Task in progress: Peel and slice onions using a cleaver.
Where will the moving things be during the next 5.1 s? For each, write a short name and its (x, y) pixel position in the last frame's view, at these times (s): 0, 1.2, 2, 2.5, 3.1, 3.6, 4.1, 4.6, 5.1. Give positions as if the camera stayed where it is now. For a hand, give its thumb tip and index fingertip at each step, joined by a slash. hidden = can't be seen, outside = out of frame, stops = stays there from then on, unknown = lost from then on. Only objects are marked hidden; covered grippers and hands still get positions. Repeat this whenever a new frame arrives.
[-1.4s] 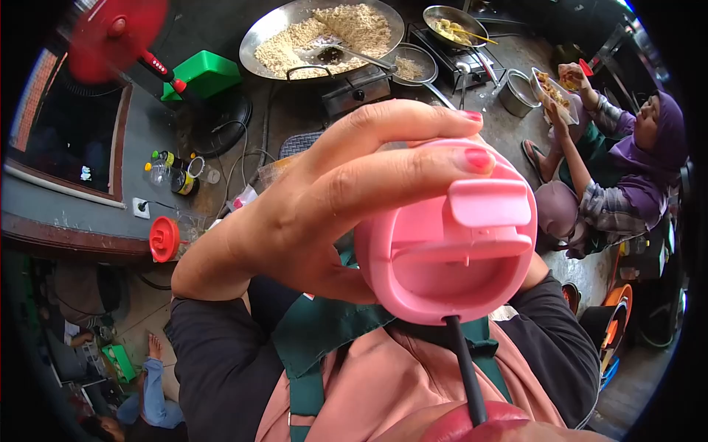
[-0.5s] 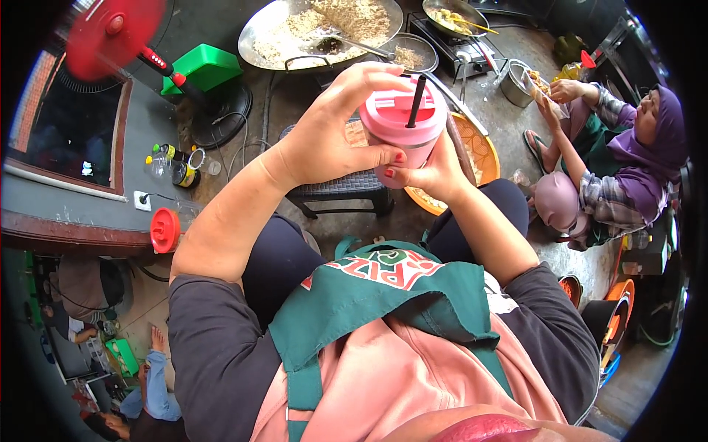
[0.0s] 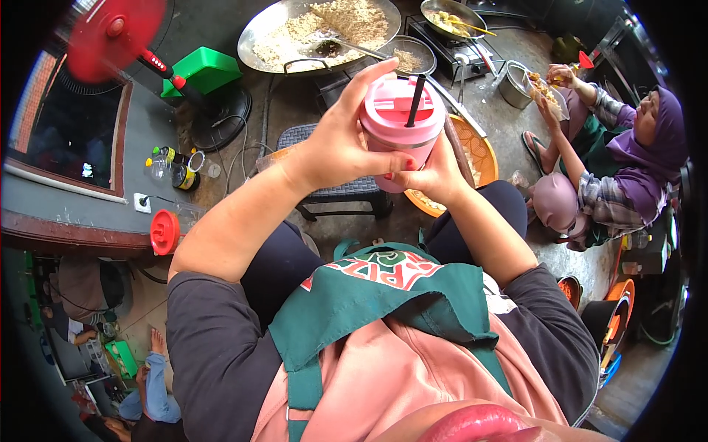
pink lidded tumbler: (400, 127) (375, 131) (384, 137) (419, 221) (415, 218) (377, 112) (201, 123) (199, 174) (204, 189)
black drinking straw: (415, 102) (431, 88) (447, 217) (431, 396) (433, 395) (394, 104) hidden hidden hidden
left hand: (411, 170)/(399, 72) (392, 155)/(366, 75) (404, 183)/(375, 82) (399, 230)/(350, 109) (405, 233)/(357, 121) (389, 154)/(344, 81) (206, 107)/(176, 111) (199, 164)/(179, 177) (206, 181)/(190, 192)
right hand: (391, 175)/(406, 99) (449, 64)/(441, 58) (399, 175)/(396, 147) (399, 347)/(402, 374) (395, 356)/(402, 379) (376, 163)/(380, 81) (450, 150)/(447, 122) (443, 155)/(436, 136) (446, 157)/(439, 140)

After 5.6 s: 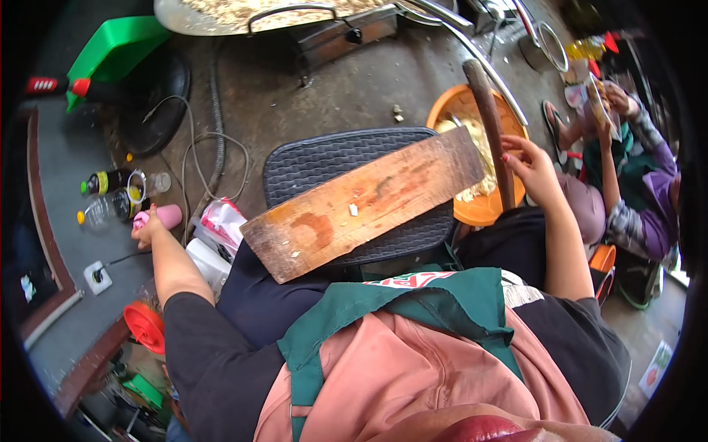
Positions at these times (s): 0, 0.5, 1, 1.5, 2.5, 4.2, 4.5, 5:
wooden cutting board: (363, 203) (363, 203) (371, 196) (403, 225) (400, 210) (392, 206) (387, 201) (378, 200)
long wooden stick: (490, 133) (490, 133) (490, 133) (490, 133) (469, 22) (502, 76) stops
left hand: (154, 205)/(136, 228) (138, 151)/(123, 153) (311, 143)/(278, 135) (334, 172)/(293, 153) (328, 201)/(303, 194) (322, 195)/(307, 198) (328, 189)/(307, 190) (335, 179)/(299, 163)
right hand: (505, 157)/(502, 139) (527, 164)/(522, 146) (510, 186)/(507, 180) (509, 186)/(508, 175) (460, 71)/(474, 66) (459, 131)/(450, 129) (465, 138)/(460, 133) (476, 163)/(477, 156)

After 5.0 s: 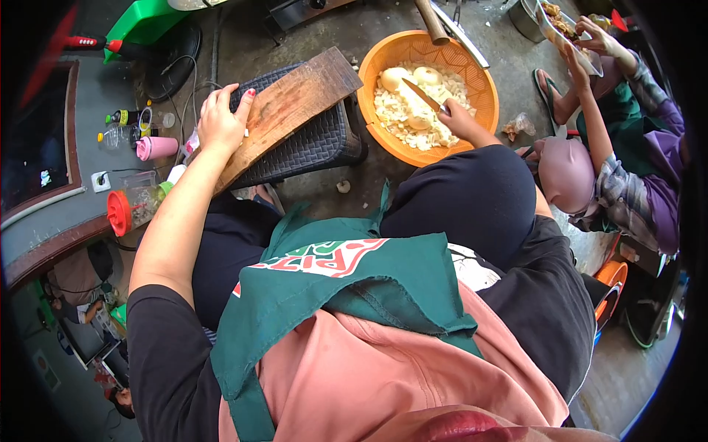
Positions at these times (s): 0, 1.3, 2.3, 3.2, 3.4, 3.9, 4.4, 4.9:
wooden cutting board: (288, 113) (290, 124) (282, 149) (291, 138) stops
kitchen knife: (425, 97) (407, 103) (273, 72) (311, 156) (304, 165) (297, 153) (288, 140) (419, 40)
whole peeled onion: (393, 80) (393, 80) (327, 89) (311, 118) (310, 116) (309, 117) (315, 123) (307, 119)
left hand: (252, 93)/(234, 86) (256, 109)/(239, 102) (308, 138)/(277, 82) (311, 134)/(295, 107) (308, 126)/(290, 104) (309, 122)/(289, 104) (314, 126)/(287, 108) (305, 123)/(287, 104)
right hand: (438, 114)/(442, 110) (408, 115)/(419, 100) (302, 114)/(335, 52) (356, 148)/(376, 146) (352, 165)/(368, 164) (347, 166)/(360, 163) (338, 153)/(353, 151) (432, 83)/(439, 79)

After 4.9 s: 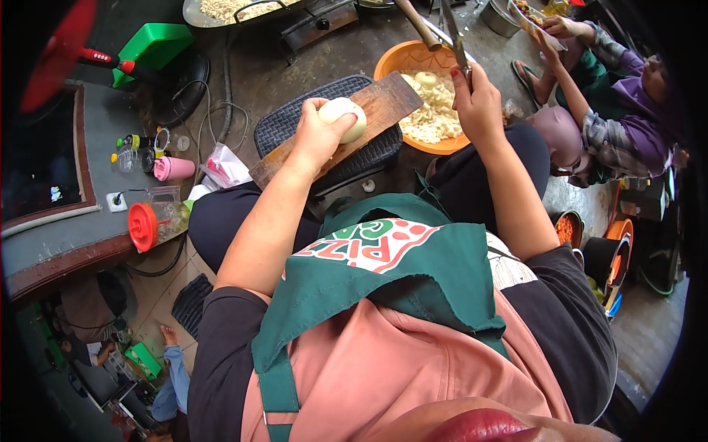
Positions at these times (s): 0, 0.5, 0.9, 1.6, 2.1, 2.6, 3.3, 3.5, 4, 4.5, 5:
kitchen knife: (455, 39) (387, 105) (378, 136) (362, 115) (373, 119) (378, 130) (364, 83) (367, 80) (366, 57) (328, 52) (359, 80)
whole peeled onion: (343, 119) (342, 114) (345, 125) (344, 123) (355, 117) (353, 117) (331, 129) (329, 125) (323, 110) (308, 110) (329, 116)
small onion trimming: hidden hidden hidden hidden hidden (377, 115) (373, 109) (375, 103) (368, 88) (339, 81) (348, 89)
left hand: (352, 115)/(328, 105) (358, 126)/(329, 94) (351, 130)/(328, 105) (362, 130)/(331, 103) (373, 127)/(337, 99) (369, 127)/(336, 102) (349, 152)/(321, 104) (344, 144)/(315, 106) (297, 93)/(321, 97) (286, 88)/(306, 97) (317, 94)/(323, 103)
right hand: (453, 73)/(456, 71) (408, 140)/(419, 136) (394, 162)/(409, 158) (387, 139)/(393, 136) (388, 132)/(391, 131) (388, 149)/(398, 147) (372, 114)/(386, 95) (377, 111)/(387, 96) (365, 97)/(380, 83) (339, 86)/(351, 75) (370, 105)/(386, 101)

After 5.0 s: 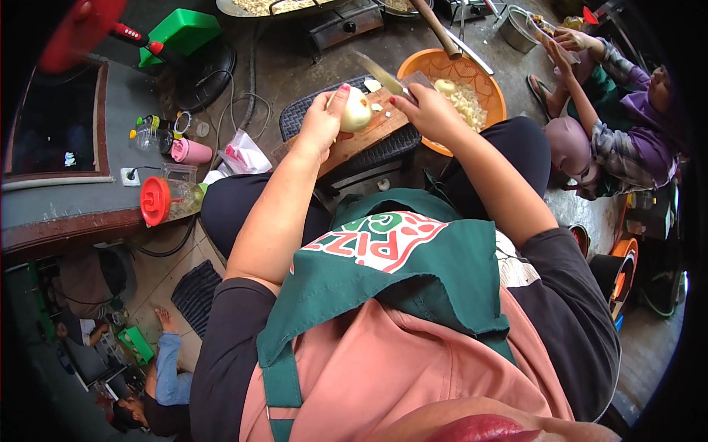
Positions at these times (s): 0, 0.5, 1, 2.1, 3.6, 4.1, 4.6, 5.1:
kitchen knife: (384, 76) (386, 124) (383, 134) (395, 112) (399, 112) (383, 112) (396, 109) (386, 92)
whole peeled onion: (352, 109) (354, 114) (351, 118) (365, 118) (361, 121) (359, 122) (352, 124) (346, 122)
left hand: (344, 84)/(348, 96) (360, 100)/(334, 105) (351, 103)/(332, 107) (381, 124)/(354, 104) (374, 130)/(351, 106) (368, 129)/(350, 107) (356, 132)/(346, 106) (354, 126)/(336, 101)
right hand: (393, 100)/(408, 99) (400, 152)/(414, 150) (393, 155)/(405, 154) (409, 137)/(422, 133) (412, 127)/(424, 125) (403, 131)/(417, 129) (405, 128)/(418, 126) (402, 106)/(412, 104)

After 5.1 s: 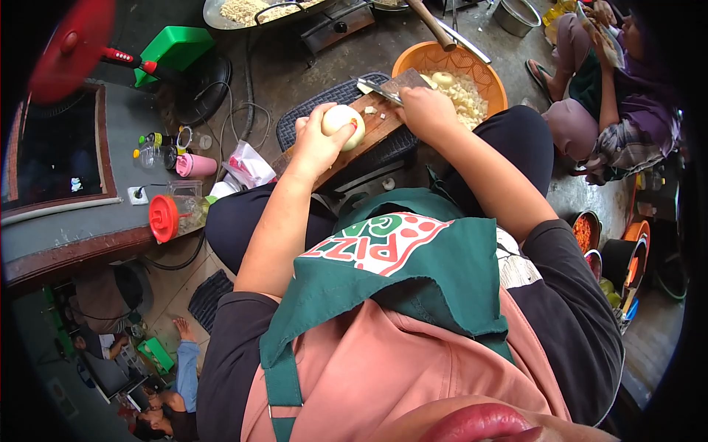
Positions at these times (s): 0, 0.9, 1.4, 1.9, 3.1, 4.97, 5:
kitchen knife: (381, 93) (381, 140) (385, 140) (380, 136) (432, 107) (362, 112) (361, 112)
left hand: (352, 131)/(331, 106) (358, 145)/(333, 113) (360, 145)/(332, 110) (353, 140)/(330, 112) (359, 134)/(334, 99) (366, 138)/(339, 115) (367, 137)/(339, 115)
right hand: (399, 106)/(409, 103) (414, 169)/(426, 163) (420, 168)/(432, 162) (411, 160)/(423, 156) (440, 141)/(439, 147) (387, 143)/(400, 137) (386, 140)/(398, 135)

